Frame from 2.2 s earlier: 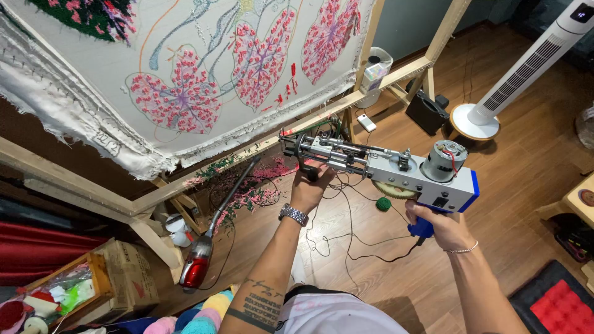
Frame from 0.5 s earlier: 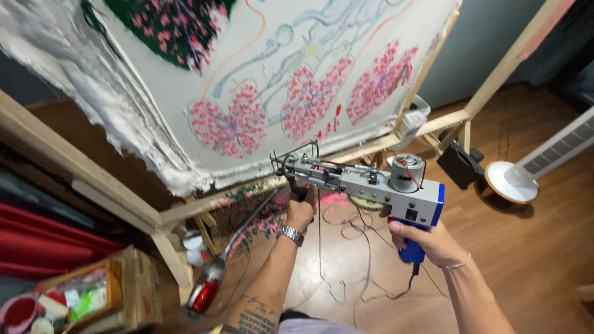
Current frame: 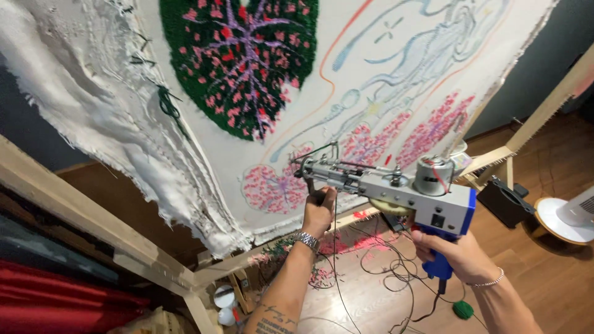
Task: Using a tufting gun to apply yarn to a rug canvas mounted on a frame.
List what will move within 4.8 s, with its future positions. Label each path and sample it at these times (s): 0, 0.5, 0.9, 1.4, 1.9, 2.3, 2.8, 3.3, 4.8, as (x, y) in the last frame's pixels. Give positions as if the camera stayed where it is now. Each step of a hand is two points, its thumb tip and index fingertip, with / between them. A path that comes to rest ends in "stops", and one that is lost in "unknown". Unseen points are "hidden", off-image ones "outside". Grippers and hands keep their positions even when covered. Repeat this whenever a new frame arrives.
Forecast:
silver and blue tufting gun: (404, 194) (399, 143) (399, 127) (398, 126) (366, 113) (365, 131) (365, 129) (422, 126) (391, 130)
left hand: (334, 188)/(337, 198) (338, 126)/(337, 128) (336, 110)/(338, 110) (335, 108)/(341, 111) (329, 101)/(330, 112) (328, 112)/(324, 118) (324, 106)/(325, 109) (344, 117)/(355, 116) (340, 126)/(341, 131)
right hand: (417, 236)/(415, 231) (403, 181)/(401, 174) (396, 161)/(395, 155) (392, 157)/(393, 152) (382, 151)/(384, 123) (386, 154)/(386, 119) (385, 152)/(384, 115) (427, 161)/(433, 155) (390, 163)/(388, 152)

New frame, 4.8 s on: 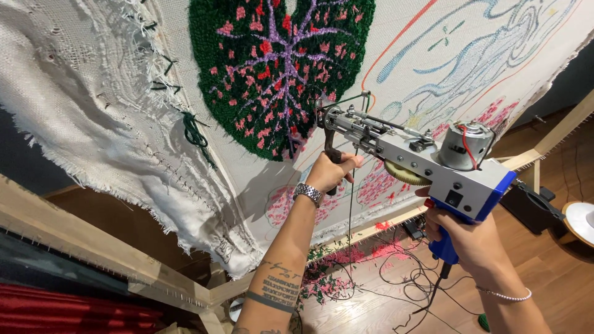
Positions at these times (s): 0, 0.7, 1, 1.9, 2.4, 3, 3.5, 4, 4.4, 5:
silver and blue tufting gun: (422, 167) (383, 176) (387, 174) (400, 170) (435, 179) (422, 177) (419, 176) (390, 169) (389, 171) (396, 172)
left hand: (360, 160)/(360, 164) (338, 147)/(336, 149) (340, 148)/(334, 148) (345, 145)/(338, 139) (364, 158)/(367, 163) (360, 168)/(360, 169) (361, 166)/(359, 168) (343, 153)/(338, 158) (340, 149)/(340, 144) (343, 147)/(340, 149)
right hand: (428, 211)/(423, 196) (379, 217)/(379, 208) (381, 218)/(381, 211) (397, 215)/(393, 201) (441, 229)/(442, 220) (432, 223)/(432, 216) (427, 219)/(421, 204) (394, 217)/(397, 211) (392, 217)/(392, 208) (397, 214)/(397, 205)

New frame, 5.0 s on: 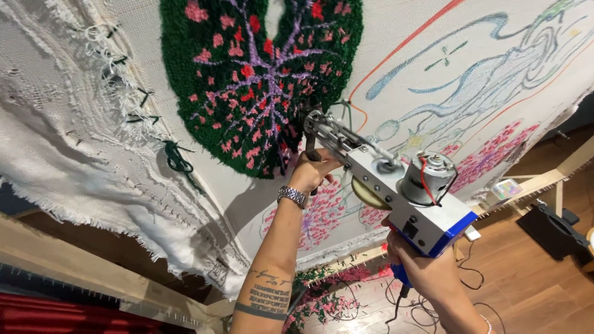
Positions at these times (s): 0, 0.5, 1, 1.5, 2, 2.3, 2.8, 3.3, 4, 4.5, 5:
silver and blue tufting gun: (394, 190) (433, 198) (444, 206) (452, 207) (433, 199) (426, 194) (409, 189) (391, 187) (400, 187) (441, 206) (432, 202)
left hand: (342, 162)/(339, 163) (354, 181)/(354, 180) (373, 180)/(369, 165) (372, 187)/(366, 190) (366, 189)/(363, 188) (364, 187)/(357, 189) (359, 175)/(347, 177) (347, 164)/(338, 170) (348, 160)/(348, 160) (364, 181)/(367, 187) (366, 195)/(360, 197)
right hand: (393, 237)/(393, 227) (440, 251)/(440, 241) (449, 262)/(446, 252) (463, 263)/(453, 250) (441, 252)/(440, 243) (432, 248)/(418, 226) (415, 239)/(415, 229) (389, 238)/(391, 234) (399, 235)/(397, 225) (445, 258)/(442, 250) (438, 255)/(440, 251)

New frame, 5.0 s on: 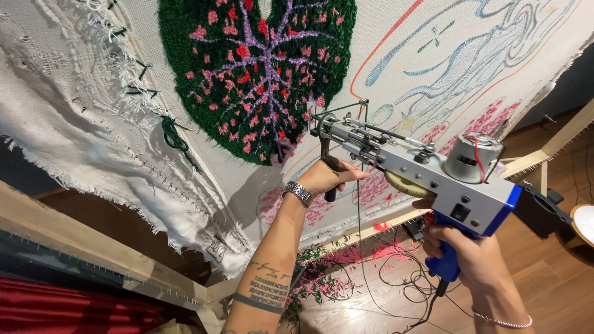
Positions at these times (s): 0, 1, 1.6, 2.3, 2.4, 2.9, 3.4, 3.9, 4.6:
silver and blue tufting gun: (429, 180) (386, 170) (390, 172) (416, 180) (424, 185) (435, 185) (430, 190) (423, 187) (387, 175)
left hand: (365, 176)/(359, 179) (338, 151)/(331, 155) (339, 149)/(337, 151) (353, 159)/(345, 162) (356, 163)/(353, 166) (363, 162)/(364, 167) (365, 178)/(359, 178) (364, 177)/(356, 178) (339, 154)/(332, 160)
right hand: (436, 229)/(438, 226) (388, 219)/(391, 214) (392, 216)/(391, 208) (418, 229)/(418, 218) (425, 232)/(427, 224) (435, 240)/(421, 220) (431, 242)/(420, 223) (426, 238)/(420, 228) (388, 222)/(387, 210)

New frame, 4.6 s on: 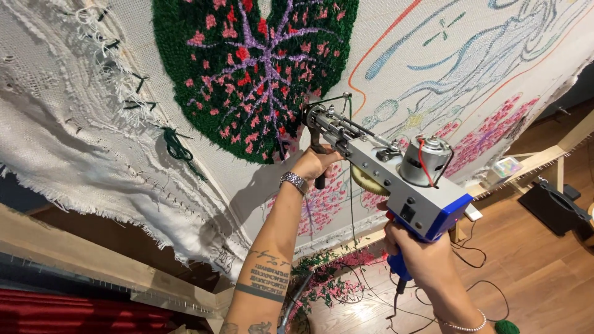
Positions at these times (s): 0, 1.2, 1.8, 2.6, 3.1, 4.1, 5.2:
silver and blue tufting gun: (390, 176) (392, 179) (400, 182) (448, 190) (429, 188) (388, 181) (414, 200)
left hand: (342, 155)/(335, 161) (341, 151)/(333, 158) (342, 149)/(334, 150) (372, 172)/(366, 175) (367, 179)/(358, 183) (338, 156)/(331, 161) (353, 176)/(350, 177)
right hand: (390, 226)/(389, 214) (388, 223)/(388, 214) (397, 225)/(396, 216) (449, 242)/(436, 226) (432, 243)/(420, 226) (386, 229)/(380, 215) (418, 249)/(416, 236)

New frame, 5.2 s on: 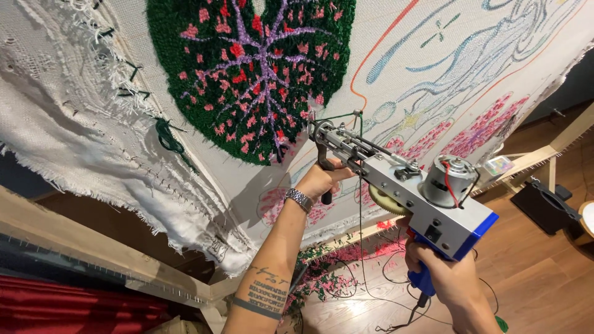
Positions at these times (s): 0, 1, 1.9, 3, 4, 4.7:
silver and blue tufting gun: (412, 198) (419, 202) (383, 185) (384, 189) (389, 186) (397, 184)
left hand: (352, 172)/(349, 174) (353, 173)/(348, 173) (335, 155)/(328, 155) (337, 150)/(332, 152) (337, 148)/(328, 153) (341, 140)/(333, 143)
right hand: (415, 246)/(414, 234) (424, 248)/(420, 235) (382, 231)/(383, 219) (382, 233)/(381, 221) (383, 233)/(382, 221) (389, 229)/(386, 212)

